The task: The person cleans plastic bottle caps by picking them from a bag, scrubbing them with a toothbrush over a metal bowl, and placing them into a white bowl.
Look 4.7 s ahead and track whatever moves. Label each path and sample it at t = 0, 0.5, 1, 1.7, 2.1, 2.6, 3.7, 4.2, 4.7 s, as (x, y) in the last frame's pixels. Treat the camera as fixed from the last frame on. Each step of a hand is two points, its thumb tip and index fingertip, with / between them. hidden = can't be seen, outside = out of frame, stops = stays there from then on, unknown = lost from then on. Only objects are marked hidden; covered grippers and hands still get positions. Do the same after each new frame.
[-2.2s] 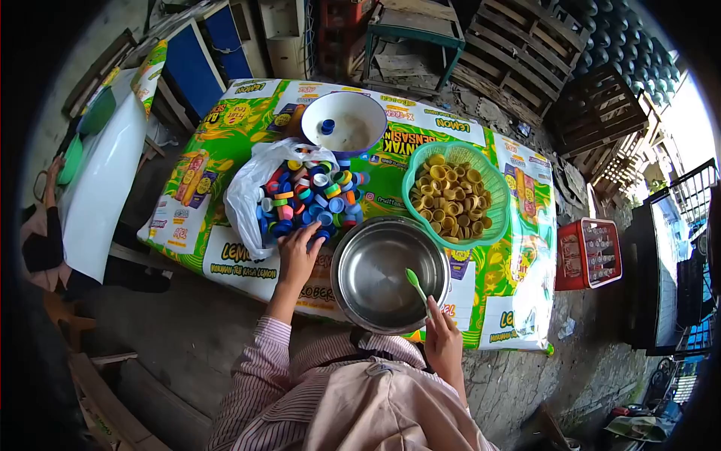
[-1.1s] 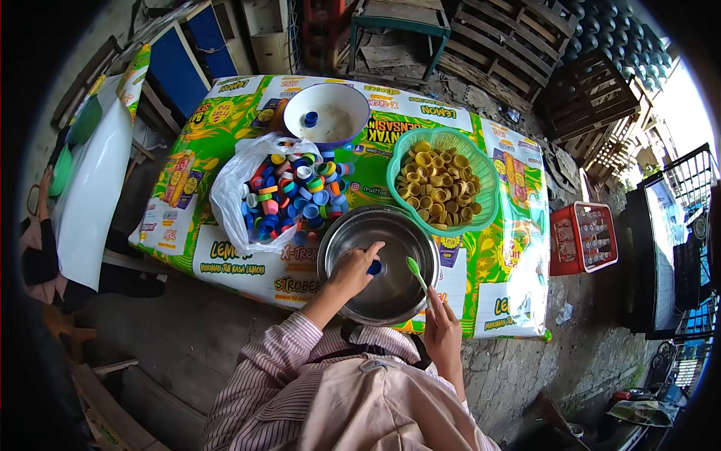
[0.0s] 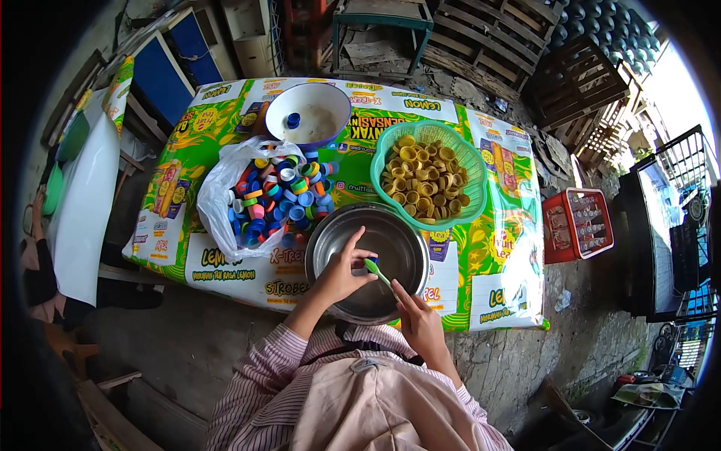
green toothbrush: (385, 281) (397, 269) (391, 271) (400, 266) (396, 269) (400, 268) (398, 270) (403, 270) (395, 274)
left hand: (375, 277)/(363, 227) (371, 273)/(355, 229) (365, 266)/(372, 251) stops
right hand: (400, 307)/(396, 282) (408, 299)/(408, 271) (404, 303)/(402, 275) (405, 301)/(410, 271) (401, 303)/(405, 272) (405, 305)/(410, 274) (401, 306)/(405, 276) (412, 303)/(412, 273) (406, 304)/(405, 275)

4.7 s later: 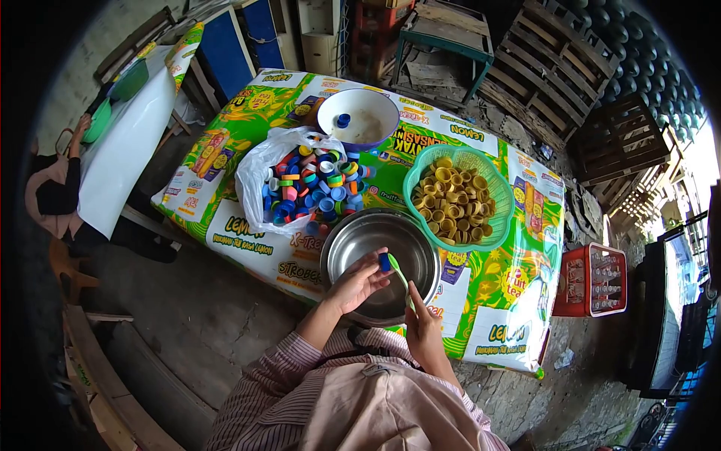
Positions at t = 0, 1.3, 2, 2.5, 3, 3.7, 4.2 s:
green toothbrush: (403, 280) (393, 273) (388, 276) (391, 279) (395, 285) (400, 281) (403, 279)
left hand: (375, 263)/(385, 250) (363, 245)/(379, 251) (367, 244)/(378, 246) (369, 247)/(378, 255) (374, 247)/(384, 257) (367, 251)/(377, 276) (373, 251)/(378, 282)
right hand: (407, 312)/(413, 283) (398, 307)/(402, 279) (393, 307)/(398, 281) (395, 308)/(400, 283) (404, 315)/(405, 287) stops

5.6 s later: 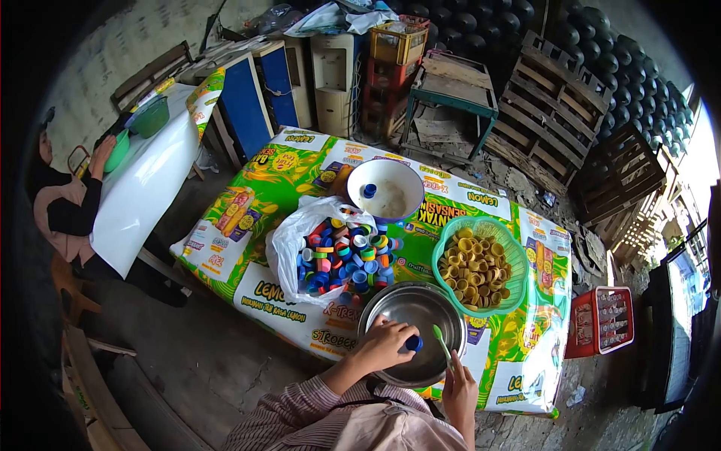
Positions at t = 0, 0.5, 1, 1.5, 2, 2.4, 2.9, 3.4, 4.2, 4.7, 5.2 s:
green toothbrush: (446, 351) (444, 355) (442, 355) (432, 354) (440, 353) (443, 351) (447, 353) (448, 354) (440, 342) (443, 338) (437, 338)
dark blue bottle cap: (413, 344) (406, 237) (381, 183) stops
dark blue bottle cap: hidden hidden hidden hidden (346, 293) (395, 322) (406, 332) (409, 331) (417, 337) (415, 328) (412, 325)
left hand: (412, 354)/(414, 335) (407, 249)/(406, 228) (356, 289)/(352, 281) (367, 293)/(355, 278) (355, 295)/(351, 279) (395, 331)/(395, 313) (403, 337)/(416, 302) (407, 338)/(418, 301) (411, 344)/(412, 302) (408, 330)/(420, 320) (405, 325)/(413, 319)
right hand: (450, 373)/(454, 354) (445, 377)/(452, 358) (443, 379)/(449, 361) (437, 377)/(441, 358) (444, 376)/(448, 357) (447, 375)/(452, 356) (451, 377)/(457, 357) (452, 378)/(458, 357) (442, 369)/(445, 346) (441, 371)/(448, 344) (436, 363)/(443, 341)

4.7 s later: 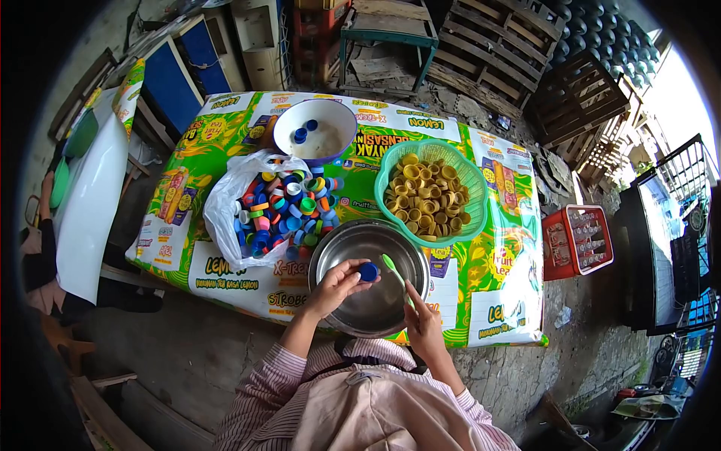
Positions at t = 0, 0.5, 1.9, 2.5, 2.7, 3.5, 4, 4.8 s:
green toothbrush: (400, 277) (393, 279) (390, 279) (397, 280) (398, 277) (389, 282) stops
left hand: (359, 275)/(371, 262) (355, 270)/(364, 262) (362, 269)/(366, 259) (357, 271)/(362, 261) (359, 270)/(365, 259) (360, 262)/(369, 251) (358, 262)/(371, 251) (352, 258)/(370, 261)
right hand: (407, 315)/(408, 284) (399, 307)/(401, 281) (395, 315)/(397, 284) (399, 316)/(401, 286) (401, 313)/(404, 284) (395, 313)/(398, 283) (398, 313)/(394, 286) (399, 313)/(393, 287)

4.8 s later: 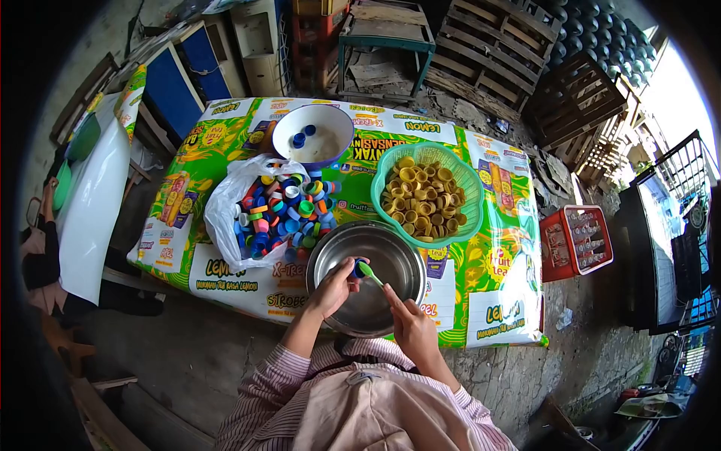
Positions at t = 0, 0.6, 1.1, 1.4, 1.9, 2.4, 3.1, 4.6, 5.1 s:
green toothbrush: (380, 282) (382, 280) (381, 282) (382, 284) (385, 281) (380, 284) (404, 280) (392, 288) (391, 287)
dark blue bottle cap: (359, 268) (361, 268) (361, 270) (360, 272) (365, 271) (365, 261) (364, 270) (328, 133) (328, 133)
left hand: (348, 259)/(366, 261) (350, 259)/(370, 260) (350, 256)/(364, 274) (353, 253)/(363, 279) (353, 254)/(373, 273) (349, 249)/(371, 263) (365, 276)/(364, 259) (303, 221)/(298, 208) (297, 224)/(289, 206)
right hand: (395, 313)/(388, 286) (391, 311)/(388, 285) (397, 311)/(390, 287) (401, 313)/(392, 289) (396, 312)/(394, 286) (394, 315)/(389, 289) (408, 311)/(408, 286) (399, 315)/(402, 291) (400, 315)/(401, 290)

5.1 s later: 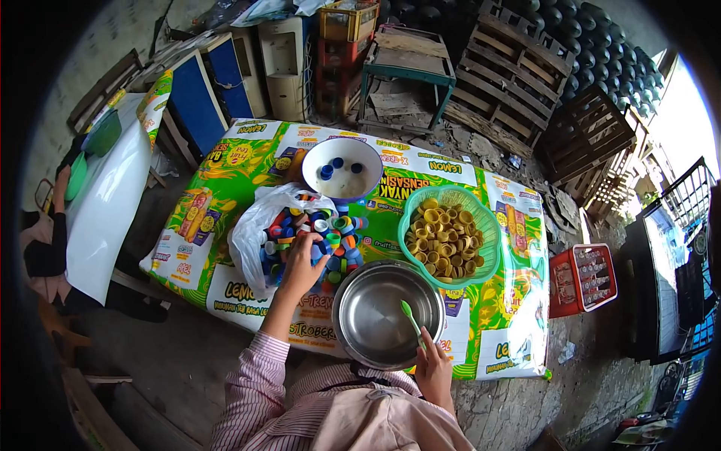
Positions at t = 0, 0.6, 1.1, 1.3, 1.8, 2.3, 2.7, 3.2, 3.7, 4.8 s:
dark blue bottle cap: (317, 253) (381, 315) (381, 314) (380, 315) (387, 308) stops
left hand: (326, 258)/(320, 241) (383, 324)/(389, 290) (376, 321)/(386, 279) (375, 321)/(385, 279) (384, 313)/(382, 288) (386, 318)/(390, 307) (383, 312)/(391, 303) stops

